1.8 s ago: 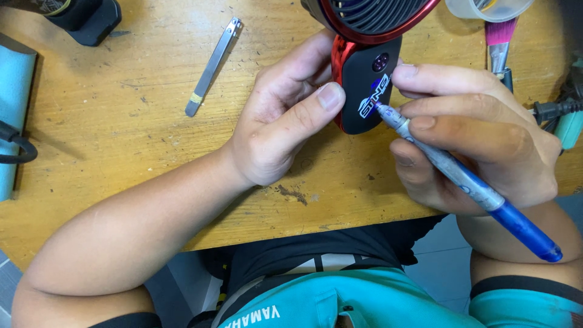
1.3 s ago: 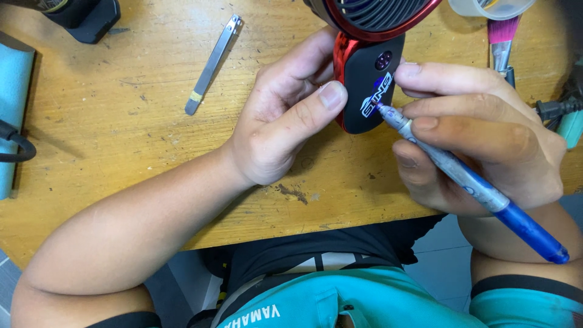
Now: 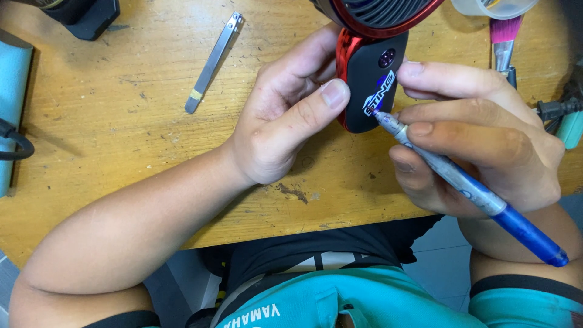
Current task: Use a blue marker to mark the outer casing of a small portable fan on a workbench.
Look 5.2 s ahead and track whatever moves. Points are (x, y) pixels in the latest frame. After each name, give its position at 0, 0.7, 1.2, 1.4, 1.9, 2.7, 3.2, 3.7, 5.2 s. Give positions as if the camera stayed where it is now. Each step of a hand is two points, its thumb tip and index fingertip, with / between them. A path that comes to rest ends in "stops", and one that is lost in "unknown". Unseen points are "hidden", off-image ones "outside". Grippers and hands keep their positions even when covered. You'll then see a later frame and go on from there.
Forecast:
red and black portable fan: (375, 33) (376, 33) (377, 34) (376, 34) (378, 35) (378, 35) (378, 37) (378, 36) (285, 56)
blue and silver marker: (470, 188) (473, 185) (475, 184) (476, 183) (478, 183) (476, 186) (477, 186) (477, 184) (508, 191)
left hand: (340, 96)/(373, 40) (341, 97)/(375, 38) (342, 97)/(374, 41) (343, 97)/(376, 38) (343, 97)/(375, 50) (343, 97)/(377, 38) (343, 98)/(376, 34) (343, 99)/(376, 45) (360, 119)/(381, 67)
right hand: (382, 149)/(419, 130) (386, 140)/(428, 125) (391, 141)/(434, 127) (392, 137)/(435, 125) (392, 138)/(434, 125) (388, 141)/(433, 125) (392, 140)/(434, 127) (393, 139)/(435, 125) (407, 147)/(447, 133)

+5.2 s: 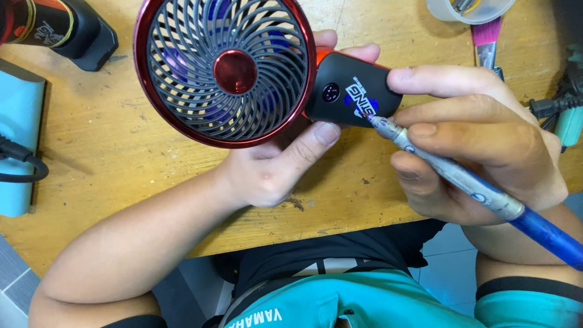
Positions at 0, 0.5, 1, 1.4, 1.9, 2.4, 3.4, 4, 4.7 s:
right hand: (385, 151)/(418, 136) (387, 150)/(413, 134) (400, 155)/(418, 134) (399, 151)/(420, 134) (395, 154)/(418, 133) (397, 153)/(421, 134) (393, 155)/(418, 136) (390, 154)/(421, 132) (390, 151)/(427, 137)

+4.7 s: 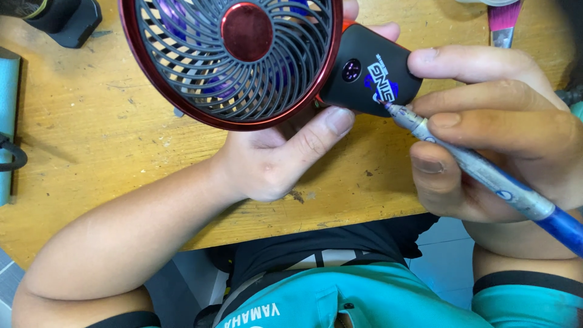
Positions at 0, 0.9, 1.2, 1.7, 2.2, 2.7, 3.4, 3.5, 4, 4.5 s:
left hand: (354, 114)/(369, 47) (345, 117)/(362, 65) (344, 118)/(360, 80) (347, 118)/(362, 72) (344, 116)/(359, 88) (345, 118)/(356, 97) (347, 117)/(360, 85) (344, 118)/(360, 86) (345, 120)/(361, 93) (346, 120)/(358, 94)

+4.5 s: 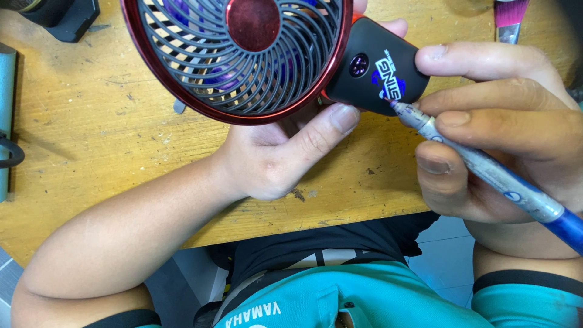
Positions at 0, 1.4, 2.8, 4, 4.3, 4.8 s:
left hand: (350, 117)/(363, 90) (349, 117)/(363, 101) stops

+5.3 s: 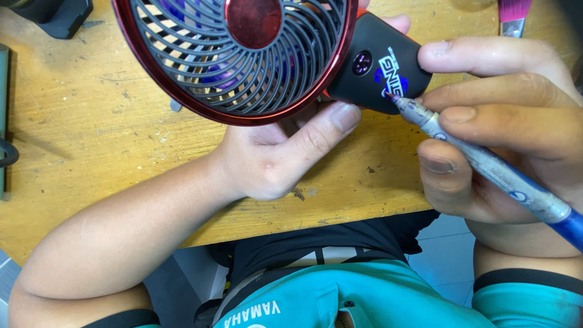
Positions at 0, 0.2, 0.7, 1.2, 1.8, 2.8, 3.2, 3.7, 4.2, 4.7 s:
red and black portable fan: (279, 45) (278, 44) (277, 44) (277, 44) (277, 44) (271, 23) (272, 15) (276, 20) (280, 24) (281, 27)
blue and silver marker: (499, 179) (498, 178) (499, 181) (499, 182) (499, 180) (520, 180) (522, 178) (517, 177) stops
left hand: (352, 116)/(365, 102) (352, 116)/(365, 102) (349, 116)/(354, 113) (350, 114)/(360, 109) (349, 114)/(359, 107) (356, 105)/(381, 41) (354, 102)/(374, 54) (362, 99)/(381, 18) (363, 102)/(383, 22) (362, 104)/(383, 30)
right hand: (412, 137)/(455, 118) (412, 143)/(451, 122) (414, 138)/(453, 120) (413, 137)/(457, 120) (417, 140)/(455, 118) (418, 129)/(435, 114) (417, 119)/(442, 121) (420, 133)/(441, 114) (421, 134)/(465, 102) (420, 133)/(452, 107)

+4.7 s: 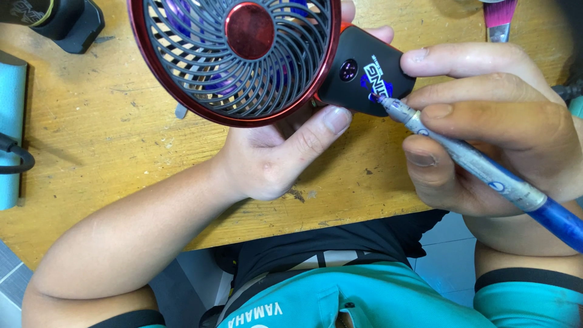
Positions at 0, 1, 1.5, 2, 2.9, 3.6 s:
red and black portable fan: (274, 48) (276, 47) (276, 48) (276, 48) (275, 44) (272, 32)
blue and silver marker: (489, 174) (487, 175) (486, 174) (488, 172) (489, 173) (505, 177)
right hand: (405, 139)/(431, 115) (402, 137)/(423, 119) (400, 141)/(427, 123) (402, 138)/(437, 116) (406, 136)/(429, 119) (401, 137)/(446, 110)

